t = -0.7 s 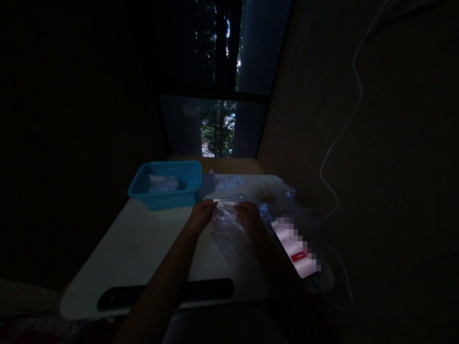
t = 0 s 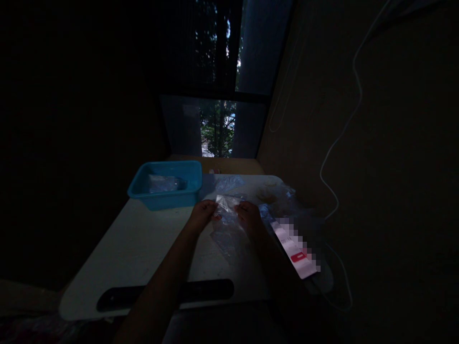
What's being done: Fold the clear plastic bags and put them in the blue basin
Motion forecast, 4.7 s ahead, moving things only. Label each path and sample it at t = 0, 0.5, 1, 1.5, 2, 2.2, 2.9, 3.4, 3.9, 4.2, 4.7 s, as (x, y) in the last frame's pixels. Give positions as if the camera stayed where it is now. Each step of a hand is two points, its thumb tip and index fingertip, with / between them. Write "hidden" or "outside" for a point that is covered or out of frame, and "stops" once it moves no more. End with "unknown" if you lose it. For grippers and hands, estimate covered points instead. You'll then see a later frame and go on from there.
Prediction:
clear plastic bag: (227, 206) (227, 205) (227, 205) (228, 204) (227, 204) (227, 204) (227, 203) (230, 201) (215, 201) (211, 191) (175, 175)
left hand: (219, 204)/(217, 209) (219, 204)/(217, 207) (219, 204)/(219, 208) (220, 206)/(218, 208) (219, 204)/(218, 207) (219, 205)/(218, 207) (219, 204)/(217, 207) (221, 204)/(218, 208) (202, 203)/(201, 204) (157, 185)/(160, 183) (144, 185)/(141, 175)
right hand: (234, 207)/(240, 214) (234, 206)/(240, 214) (236, 205)/(238, 213) (234, 207)/(241, 214) (235, 207)/(240, 214) (235, 206)/(239, 214) (234, 207)/(237, 213) (234, 201)/(236, 192) (227, 195)/(230, 201) (221, 183)/(225, 187) (190, 171)/(193, 172)

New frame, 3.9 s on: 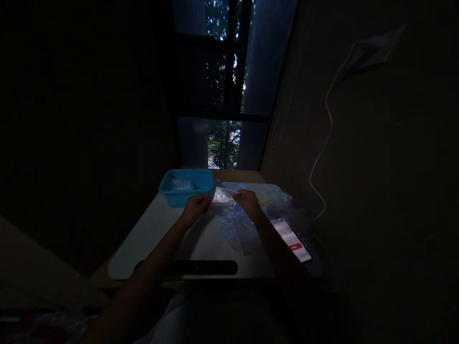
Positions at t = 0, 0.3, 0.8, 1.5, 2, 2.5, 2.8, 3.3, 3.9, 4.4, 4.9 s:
clear plastic bag: (224, 197) (221, 189) (195, 176) (178, 183) stops
clear plastic bag: hidden hidden hidden hidden hidden (235, 218) (235, 218) (238, 218) (235, 207) (232, 211) (230, 211)
left hand: (214, 199)/(212, 202) (182, 184)/(182, 184) (168, 186)/(165, 179) (167, 184)/(170, 177) (164, 182)/(166, 177) (209, 207)/(214, 205) (219, 214)/(221, 210) (223, 214)/(225, 217) (229, 203)/(229, 203) (229, 201)/(227, 196) (225, 202)/(222, 192)
right hand: (233, 195)/(235, 200) (229, 185)/(232, 189) (205, 175)/(207, 176) (185, 184)/(188, 181) (200, 173)/(197, 171) (245, 202)/(241, 202) (252, 217)/(252, 209) (253, 215)/(251, 206) (247, 204)/(246, 198) (242, 209)/(240, 199) (236, 208)/(236, 203)

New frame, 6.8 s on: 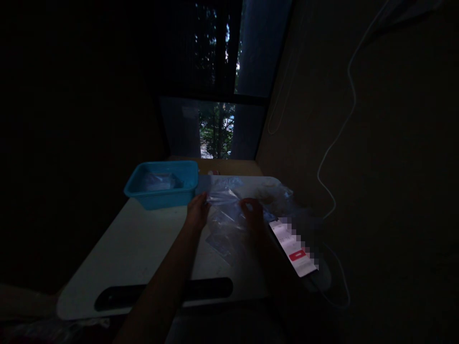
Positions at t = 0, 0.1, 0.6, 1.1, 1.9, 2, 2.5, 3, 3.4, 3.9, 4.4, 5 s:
clear plastic bag: (225, 204) (227, 205) (232, 203) (235, 194) (232, 212) (232, 212) (224, 210) (224, 208) (228, 213) (231, 208) stops
left hand: (207, 193)/(207, 196) (210, 193)/(211, 196) (214, 196)/(212, 197) (207, 191)/(209, 194) (217, 206)/(222, 197) (215, 206)/(221, 195) (207, 200)/(213, 189) (205, 194)/(224, 198) (216, 205)/(222, 192) (216, 201)/(222, 197) stops
right hand: (243, 202)/(241, 204) (244, 201)/(242, 202) (247, 191)/(247, 187) (251, 178)/(255, 169) (250, 203)/(246, 200) (251, 200)/(248, 199) (247, 206)/(244, 219) (242, 194)/(242, 190) (240, 199)/(240, 201) (241, 202)/(240, 208) (239, 204)/(241, 210) (243, 201)/(238, 201)

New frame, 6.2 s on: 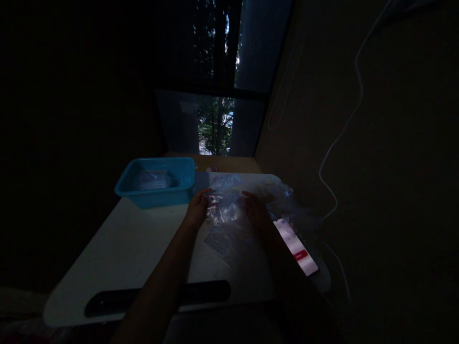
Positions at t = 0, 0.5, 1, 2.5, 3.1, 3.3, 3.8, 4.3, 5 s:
left hand: (211, 197)/(211, 190) (213, 197)/(216, 195) (213, 196)/(216, 196) (223, 204)/(223, 208) (221, 202)/(223, 205) (221, 202)/(224, 202) (220, 203)/(221, 203) (218, 205)/(219, 205) (219, 207)/(217, 208)
right hand: (246, 198)/(243, 194) (242, 202)/(241, 195) (242, 203)/(241, 194) (233, 207)/(237, 214) (236, 203)/(238, 210) (236, 203)/(238, 210) (237, 203)/(237, 208) (239, 206)/(235, 207) (237, 203)/(234, 202)

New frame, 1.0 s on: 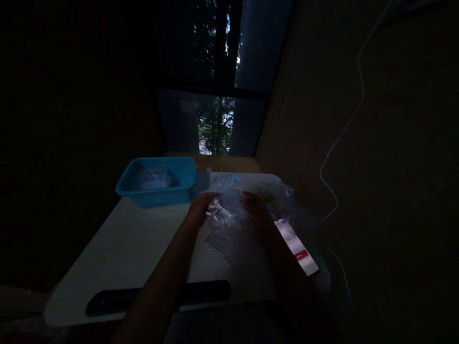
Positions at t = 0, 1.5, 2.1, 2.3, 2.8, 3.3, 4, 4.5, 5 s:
left hand: (214, 196)/(217, 196) (223, 204)/(223, 208) (222, 202)/(224, 205) (222, 202)/(224, 202) (220, 203)/(221, 202) (219, 205)/(220, 205) (219, 207)/(218, 207) (224, 203)/(222, 209) (226, 205)/(225, 212)
right hand: (242, 203)/(242, 194) (234, 207)/(237, 213) (236, 203)/(239, 210) (237, 203)/(238, 209) (237, 203)/(237, 207) (239, 205)/(235, 206) (237, 203)/(235, 202) (236, 204)/(233, 204) (232, 206)/(231, 208)

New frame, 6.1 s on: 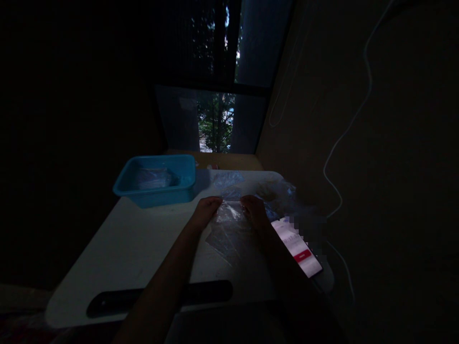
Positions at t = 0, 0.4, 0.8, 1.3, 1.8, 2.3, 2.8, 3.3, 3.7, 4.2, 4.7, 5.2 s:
clear plastic bag: (232, 211) (231, 211) (231, 211) (231, 210) (231, 210) (229, 208) (230, 207) (230, 205) (232, 203) stops

